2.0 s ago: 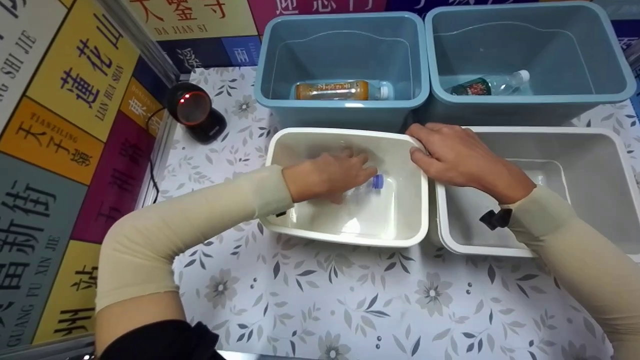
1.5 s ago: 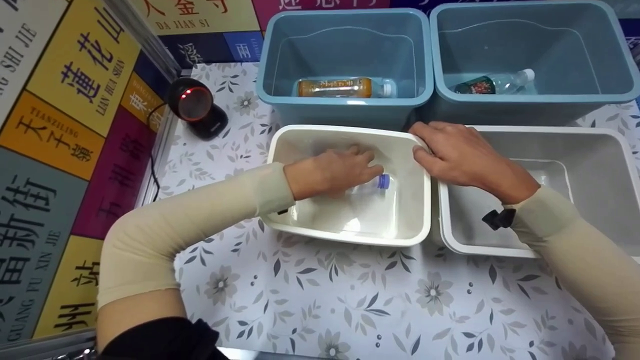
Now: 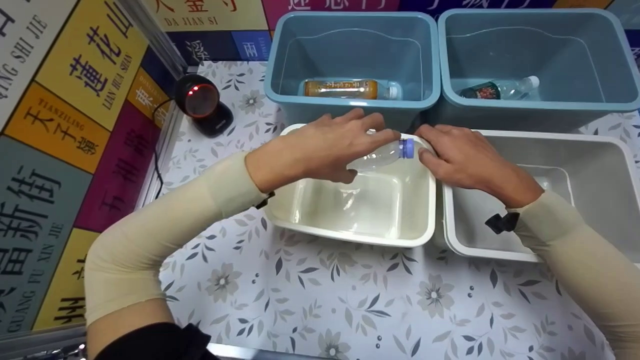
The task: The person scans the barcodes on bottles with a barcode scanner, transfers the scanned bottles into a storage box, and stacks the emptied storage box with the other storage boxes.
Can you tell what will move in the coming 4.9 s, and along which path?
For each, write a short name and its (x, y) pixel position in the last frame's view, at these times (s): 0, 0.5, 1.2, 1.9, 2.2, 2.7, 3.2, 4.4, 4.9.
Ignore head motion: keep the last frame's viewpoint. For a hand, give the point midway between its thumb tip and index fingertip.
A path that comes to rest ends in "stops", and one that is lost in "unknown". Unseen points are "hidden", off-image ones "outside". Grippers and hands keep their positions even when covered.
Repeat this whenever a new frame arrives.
clear plastic bottle with purple cap: (367, 155) (361, 142) (332, 118) (290, 105) (274, 104) (251, 97) (230, 87) (213, 88) (214, 72)
left hand: (381, 155) (377, 141) (351, 118) (307, 101) (295, 99) (269, 92) (245, 80) (229, 81) (228, 62)

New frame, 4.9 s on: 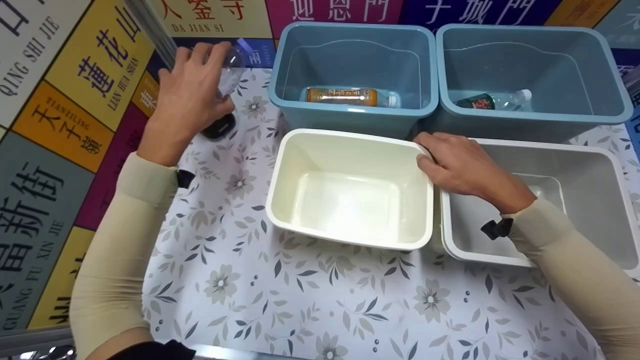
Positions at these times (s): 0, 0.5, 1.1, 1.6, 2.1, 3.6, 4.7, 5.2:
clear plastic bottle with purple cap: (221, 76) (253, 60) (311, 58) (372, 62) (418, 60) (517, 61) (536, 82) (531, 94)
left hand: (235, 67) (271, 55) (328, 54) (392, 60) (433, 56) (536, 57) (552, 81) (542, 93)

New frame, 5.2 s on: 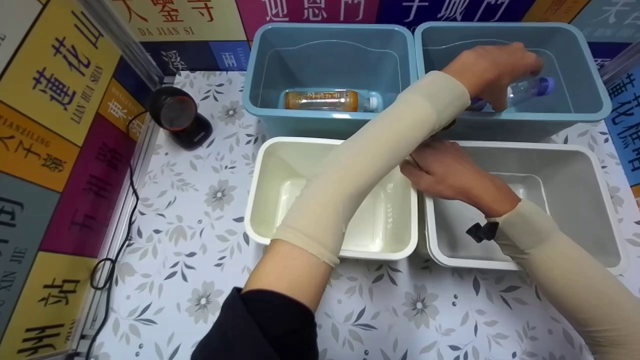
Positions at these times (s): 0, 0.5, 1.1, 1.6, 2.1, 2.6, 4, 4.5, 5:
left hand: (522, 92) (526, 92) (527, 85) (528, 69) (490, 61) (453, 73) (340, 121) (295, 133) (284, 147)

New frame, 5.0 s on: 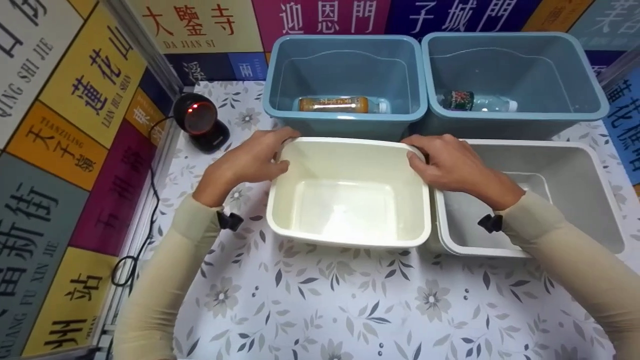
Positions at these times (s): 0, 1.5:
left hand: (302, 147) (289, 143)

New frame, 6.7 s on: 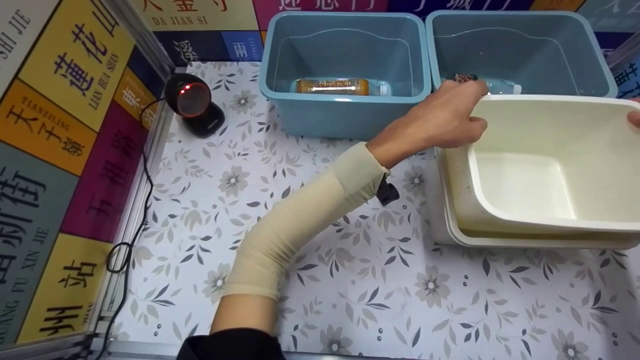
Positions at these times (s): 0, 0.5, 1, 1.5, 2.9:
cream-white storage box: (555, 166) (552, 171) (550, 175) (549, 181) (543, 186)
left hand: (489, 107) (481, 117) (473, 126) (467, 135) (463, 135)

